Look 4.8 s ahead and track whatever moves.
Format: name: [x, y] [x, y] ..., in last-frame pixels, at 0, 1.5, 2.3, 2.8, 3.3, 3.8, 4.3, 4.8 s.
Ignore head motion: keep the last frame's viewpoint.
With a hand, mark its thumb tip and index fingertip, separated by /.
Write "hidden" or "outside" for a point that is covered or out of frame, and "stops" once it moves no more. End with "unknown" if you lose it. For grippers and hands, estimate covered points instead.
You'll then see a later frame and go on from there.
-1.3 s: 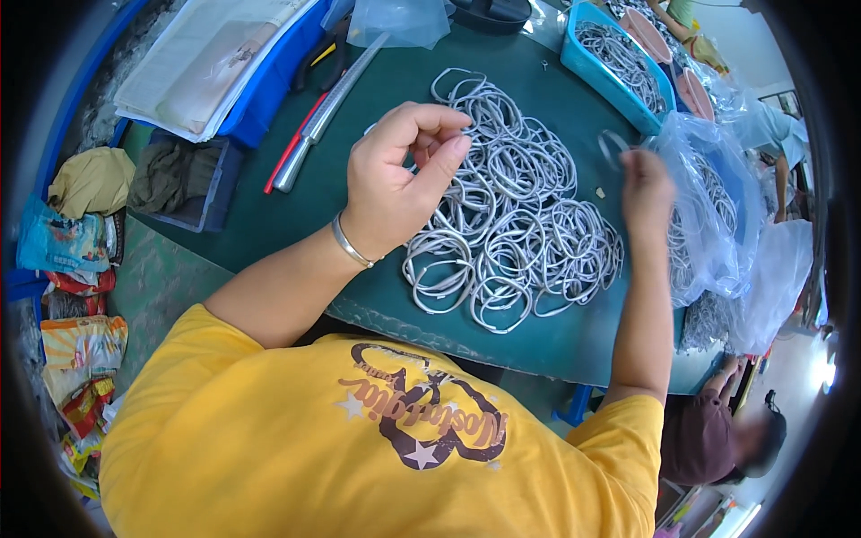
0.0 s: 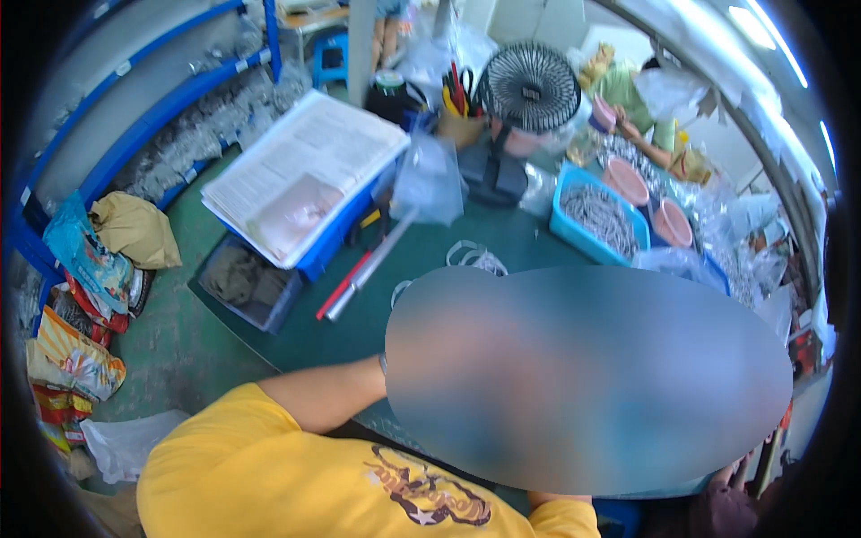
silver open bangle: hidden hidden hidden [509, 327] [502, 349] [498, 357] [617, 248] hidden
left hand: [484, 343]/[484, 323] [477, 318]/[485, 311] [457, 290]/[463, 283] [482, 335]/[491, 316] [475, 344]/[485, 336] [481, 346]/[488, 328] [468, 310]/[473, 301] [467, 322]/[471, 300]
right hand: [519, 345]/[522, 339] [532, 339]/[537, 327] [709, 323]/[713, 312] [532, 337]/[533, 334] [522, 355]/[524, 349] [520, 353]/[520, 338] [623, 240]/[625, 234] [495, 273]/[502, 270]

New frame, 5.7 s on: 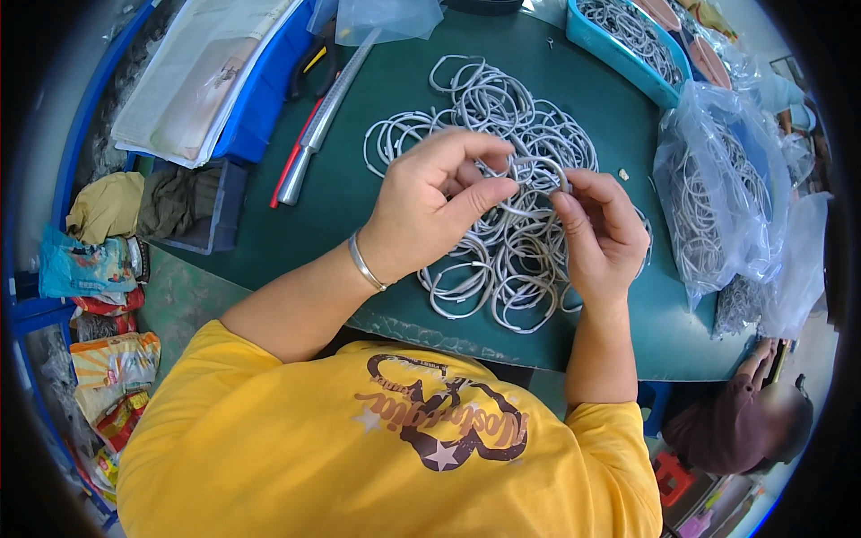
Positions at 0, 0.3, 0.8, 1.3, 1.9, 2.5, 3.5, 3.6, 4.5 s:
silver open bangle: [533, 182] [534, 184] [538, 214] [525, 184] [532, 187] [506, 174] [783, 173] hidden hidden
left hand: [502, 185]/[506, 165] [506, 193]/[510, 182] [510, 209]/[520, 191] [506, 201]/[505, 182] [501, 185]/[507, 168] [498, 192]/[502, 181] [471, 147]/[467, 109] [443, 128]/[442, 91] [480, 147]/[477, 97]
right hand: [557, 197]/[564, 172] [549, 189]/[571, 159] [560, 193]/[571, 181] [544, 211]/[580, 170] [555, 197]/[569, 180] [559, 188]/[566, 169] [786, 199]/[793, 194] [779, 193]/[787, 181] [549, 131]/[547, 121]

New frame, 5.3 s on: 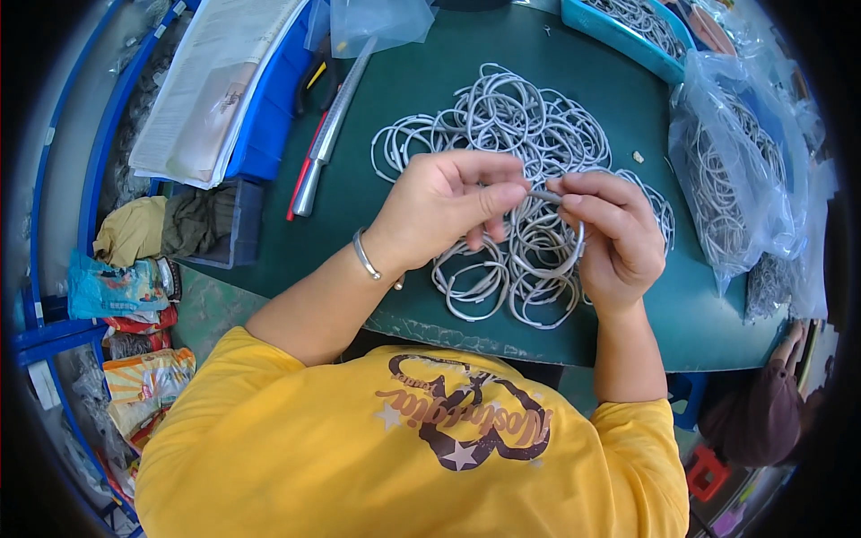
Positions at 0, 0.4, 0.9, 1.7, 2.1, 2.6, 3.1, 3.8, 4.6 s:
silver open bangle: [550, 229] [549, 199] [570, 186] hidden hidden hidden hidden hidden hidden
silver open bangle: hidden hidden hidden hidden [548, 193] [547, 180] [543, 166] [539, 176] [528, 194]
left hand: [511, 183]/[517, 152] [508, 195]/[517, 187] [481, 164]/[488, 124] [487, 151]/[481, 110] [518, 212]/[516, 189] [511, 187]/[507, 162] [500, 173]/[508, 170] [509, 179]/[506, 177] [508, 181]/[505, 196]
right hand: [569, 205]/[566, 196] [590, 174]/[581, 162] [595, 183]/[608, 164] [568, 190]/[574, 178] [568, 195]/[580, 185] [577, 185]/[582, 172] [608, 162]/[587, 155] [584, 175]/[567, 175] [570, 191]/[556, 203]

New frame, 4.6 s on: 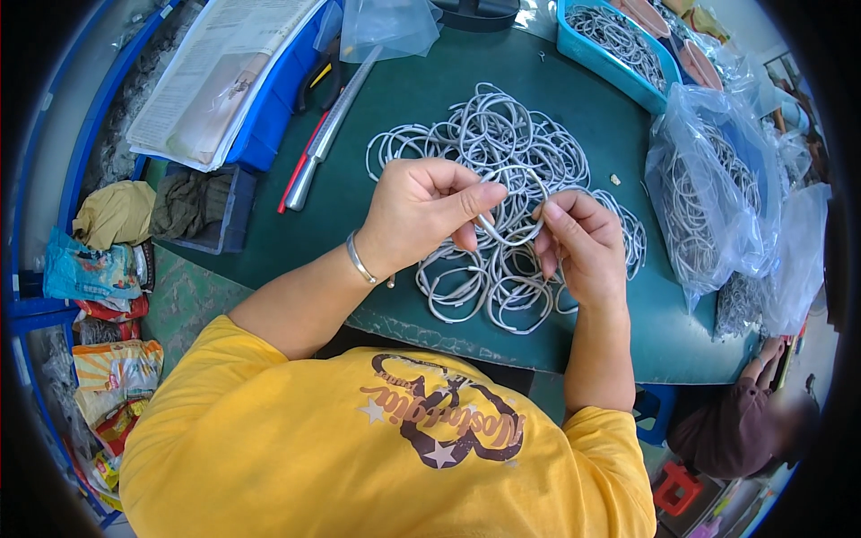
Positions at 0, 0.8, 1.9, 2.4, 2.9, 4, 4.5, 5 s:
silver open bangle: [513, 204] [520, 232] [520, 235] [523, 234] [461, 215] hidden hidden hidden
left hand: [495, 190]/[492, 204] [507, 224]/[498, 229] [506, 227]/[498, 232] [503, 218]/[510, 210] [499, 193]/[521, 211] [432, 120]/[426, 96] [439, 149]/[420, 132] [471, 148]/[448, 137]
right hand: [551, 204]/[537, 215] [538, 211]/[538, 206] [539, 213]/[543, 206] [554, 210]/[551, 206] [556, 207]/[560, 193] [655, 63]/[641, 66] [511, 120]/[515, 108] [552, 175]/[562, 170]

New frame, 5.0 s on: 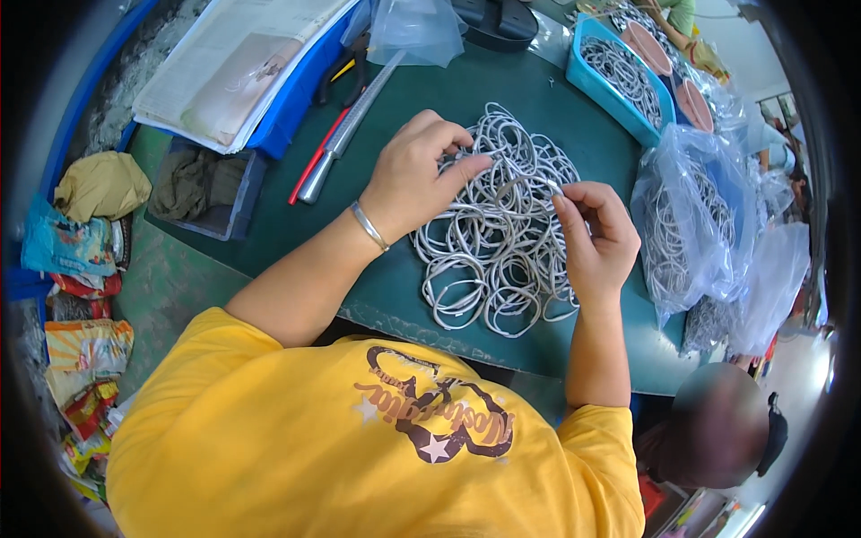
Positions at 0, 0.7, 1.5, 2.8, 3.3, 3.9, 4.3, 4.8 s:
silver open bangle: [527, 180] [537, 253] [530, 255] hidden hidden hidden hidden hidden
silver open bangle: hidden hidden hidden hidden [567, 197] [537, 166] [534, 184] [583, 167]
left hand: [485, 164]/[464, 150] [508, 223]/[507, 247] [493, 244]/[505, 237] [462, 207]/[471, 168] [499, 230]/[520, 176] [506, 165]/[510, 158] [502, 200]/[506, 182] [481, 217]/[493, 199]
right hand: [556, 197]/[566, 194] [564, 274]/[579, 267] [570, 256]/[548, 252] [548, 160]/[547, 154] [592, 215]/[598, 201] [585, 204]/[590, 192] [551, 184]/[561, 156] [605, 170]/[613, 166]

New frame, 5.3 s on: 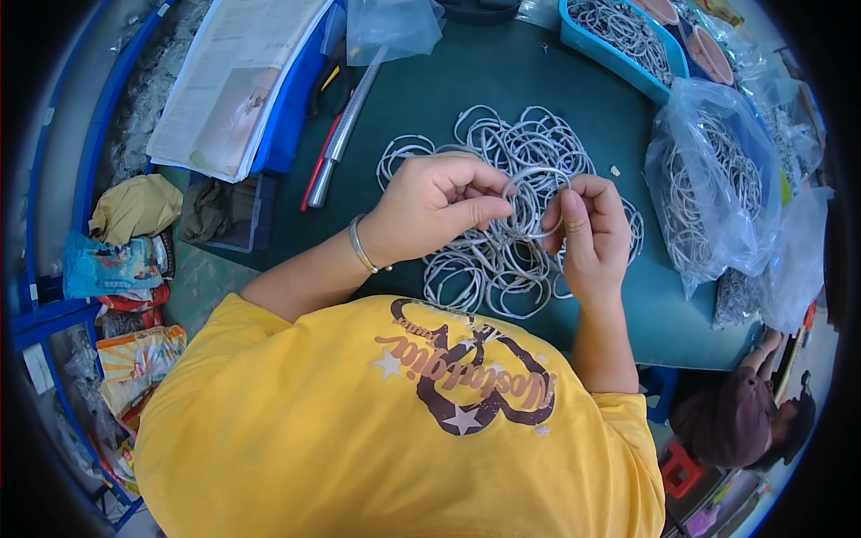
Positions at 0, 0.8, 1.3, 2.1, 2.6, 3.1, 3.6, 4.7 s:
silver open bangle: [540, 202] [533, 198] [522, 187] [537, 210] [522, 213] hidden hidden hidden
silver open bangle: hidden hidden hidden hidden hidden hidden [495, 144] [522, 187]
left hand: [497, 210]/[508, 190] [490, 178]/[499, 179] [495, 184]/[503, 191] [495, 203]/[500, 201] [488, 193]/[496, 204] [467, 282]/[496, 226] [482, 124]/[495, 114] [500, 203]/[495, 192]
right hand: [562, 193]/[560, 193] [548, 224]/[544, 217] [552, 219]/[547, 207] [576, 219]/[551, 208] [570, 213]/[534, 208] [763, 195]/[768, 192] [573, 190]/[574, 182] [560, 218]/[572, 187]

